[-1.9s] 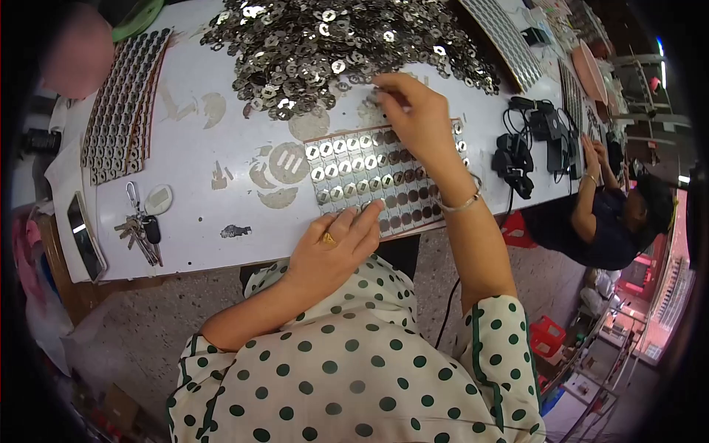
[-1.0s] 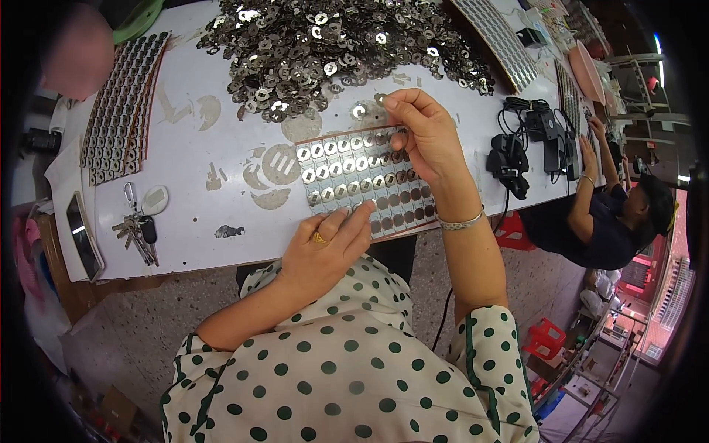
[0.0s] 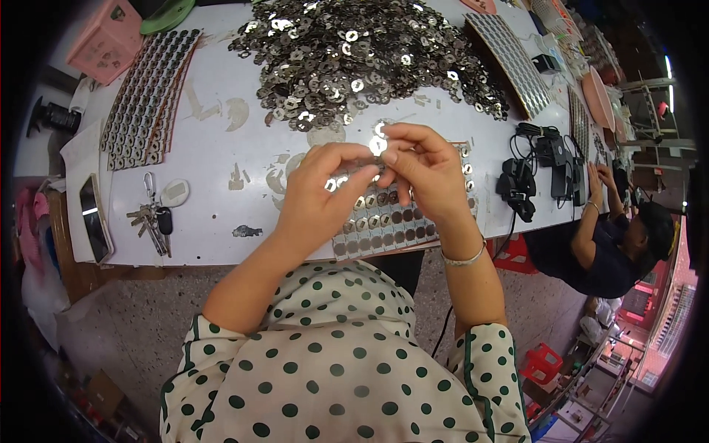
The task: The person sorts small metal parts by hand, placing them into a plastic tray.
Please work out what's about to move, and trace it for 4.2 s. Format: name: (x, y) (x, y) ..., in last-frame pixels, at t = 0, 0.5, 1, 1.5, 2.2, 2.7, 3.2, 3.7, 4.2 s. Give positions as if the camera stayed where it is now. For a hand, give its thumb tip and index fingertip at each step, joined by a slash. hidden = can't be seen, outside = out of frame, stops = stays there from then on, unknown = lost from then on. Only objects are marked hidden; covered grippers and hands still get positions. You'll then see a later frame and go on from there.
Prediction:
small slotted metal disc: (378, 145) (367, 164) (378, 180) (385, 219) (386, 218) (388, 218) (395, 240) (397, 217) (393, 217)
left hand: (372, 177)/(365, 157) (359, 168)/(366, 173) (367, 198)/(368, 195) (365, 261)/(372, 251) (365, 256)/(370, 249) (362, 248)/(370, 244) (373, 252)/(379, 244) (376, 260)/(389, 243) (369, 259)/(380, 245)
right hand: (386, 153)/(379, 129) (373, 173)/(368, 152) (415, 169)/(412, 159) (408, 214)/(407, 200) (395, 225)/(397, 212) (392, 225)/(399, 216) (417, 224)/(404, 208) (422, 228)/(420, 217) (407, 227)/(407, 217)

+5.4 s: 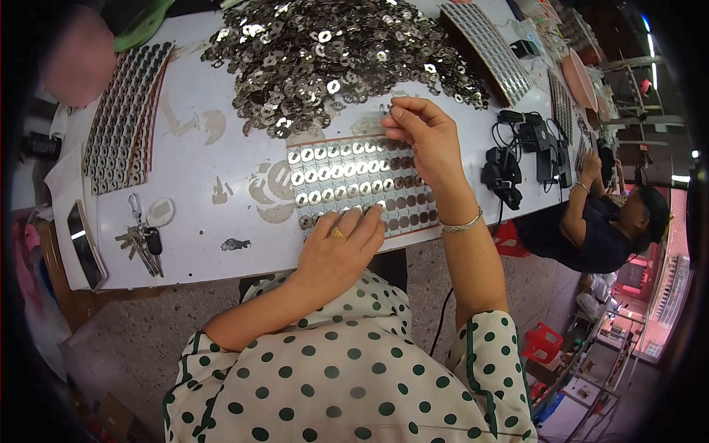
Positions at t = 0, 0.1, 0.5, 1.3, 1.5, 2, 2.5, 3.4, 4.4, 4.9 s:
small slotted metal disc: (385, 109) (399, 107) (410, 161) (405, 193) (385, 202) (384, 203) (386, 204) hidden hidden hidden
small slotted metal disc: hidden hidden (379, 113) (379, 113) (379, 113) (379, 113) (367, 105) (404, 184) (398, 205) (399, 204)
left hand: (369, 245)/(375, 227) (369, 243)/(375, 224) (382, 249)/(385, 213) (367, 253)/(373, 223) (369, 257)/(371, 227) (371, 259)/(373, 227) (375, 257)/(375, 227) (379, 223)/(378, 209) (379, 255)/(384, 232) (386, 249)/(393, 228)
right hand: (394, 110)/(390, 105) (408, 108)/(404, 98) (418, 166)/(406, 149) (415, 195)/(409, 186) (394, 210)/(392, 202) (389, 211)/(395, 201) (387, 130)/(370, 112) (411, 193)/(409, 182) (408, 208)/(406, 190) (395, 113)/(383, 99)

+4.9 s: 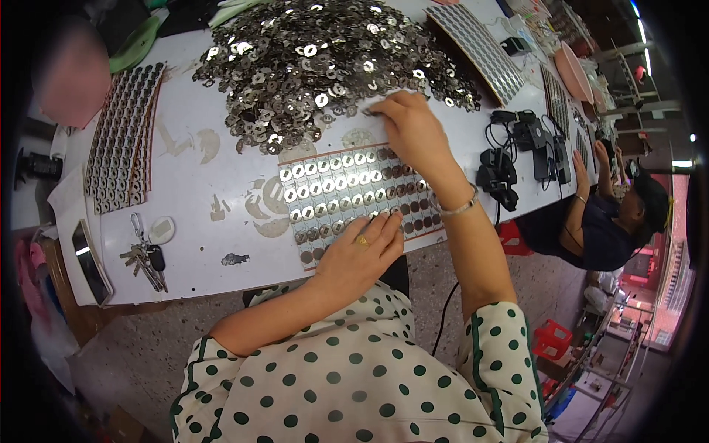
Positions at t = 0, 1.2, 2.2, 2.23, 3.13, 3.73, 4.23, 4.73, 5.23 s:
small slotted metal disc: (368, 111) (380, 214) (389, 215) (388, 216) (399, 213) hidden hidden hidden hidden
small slotted metal disc: hidden hidden hidden hidden hidden (385, 113) (384, 110) (406, 147) (405, 211)
left hand: (385, 256)/(390, 235) (371, 220)/(369, 211) (373, 252)/(380, 235) (373, 252)/(380, 235) (382, 258)/(387, 236) stops
right hand: (388, 119)/(376, 106) (385, 218)/(378, 203) (398, 216)/(404, 205) (398, 218)/(404, 207) (399, 119)/(392, 101) (411, 122)/(409, 119) (384, 111)/(381, 104) (411, 157)/(411, 143) (411, 220)/(409, 213)

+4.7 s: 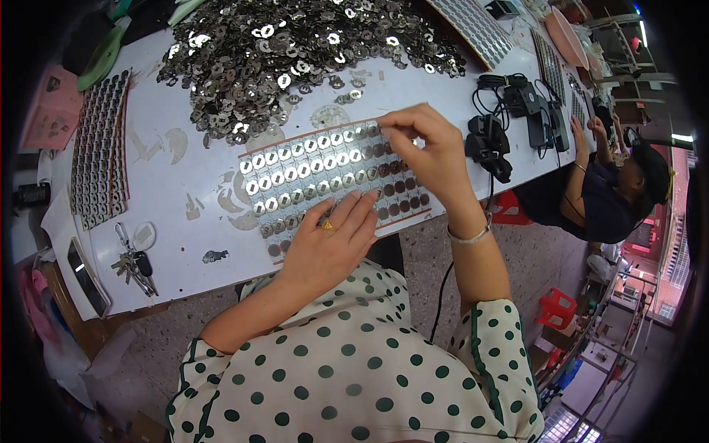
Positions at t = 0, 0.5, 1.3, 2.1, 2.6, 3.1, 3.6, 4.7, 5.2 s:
small slotted metal disc: (379, 122) (387, 189) (389, 195) (393, 195) hidden hidden hidden hidden hidden
small slotted metal disc: hidden hidden hidden hidden (386, 92) (407, 164) (397, 189) stops
right hand: (387, 132)/(386, 117) (394, 198)/(392, 191) (390, 206)/(400, 197) (384, 123)/(380, 104) (389, 92)/(383, 83) (413, 167)/(410, 159) (407, 191)/(403, 185) (402, 157)/(399, 146) (377, 111)/(372, 87)

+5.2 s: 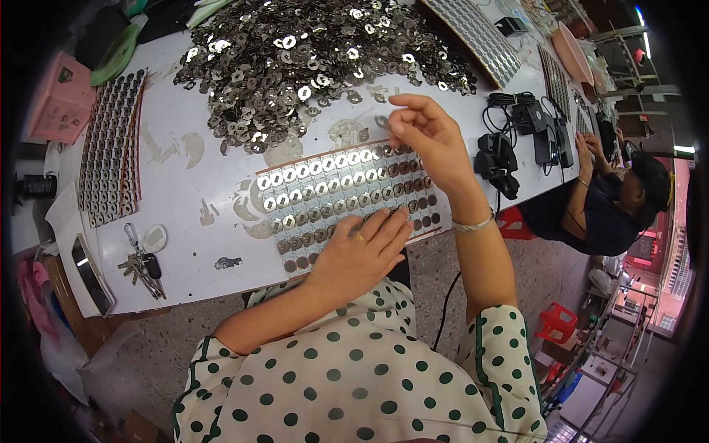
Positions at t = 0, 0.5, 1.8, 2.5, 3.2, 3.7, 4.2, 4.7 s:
small slotted metal disc: (382, 122) (387, 207) (408, 203) stops
small slotted metal disc: hidden hidden hidden (427, 164) (441, 191) (444, 183) (423, 197) (425, 197)
left hand: (392, 256)/(404, 227) (382, 222)/(379, 211) (387, 248)/(400, 226) (388, 248)/(398, 224) stops
right hand: (393, 127)/(388, 103) (405, 217)/(396, 195) (413, 176)/(412, 163) (432, 166)/(428, 151) (443, 194)/(440, 180) (452, 185)/(448, 178) (428, 202)/(428, 194) (428, 203)/(430, 193)

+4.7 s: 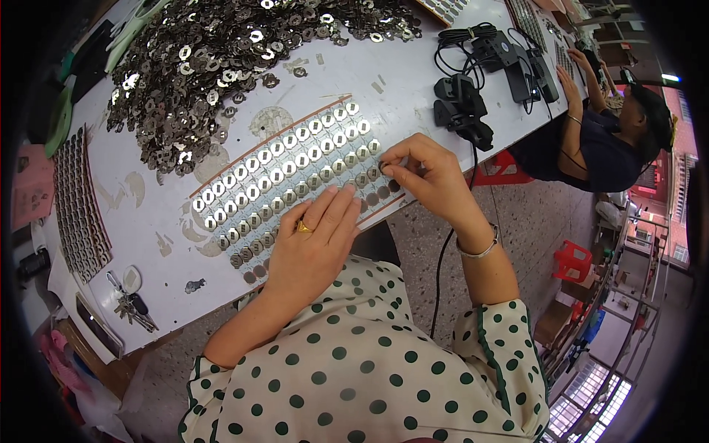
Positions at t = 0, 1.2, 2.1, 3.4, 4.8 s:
small slotted metal disc: hidden (279, 104) (285, 181) hidden hidden
left hand: (349, 233)/(353, 204) (314, 230)/(301, 201) (282, 249)/(259, 219) (294, 256)/(291, 229) (304, 261)/(263, 207)
right hand: (388, 172)/(387, 160) (293, 104)/(282, 82) (297, 176)/(286, 158) outside (290, 227)/(286, 213)

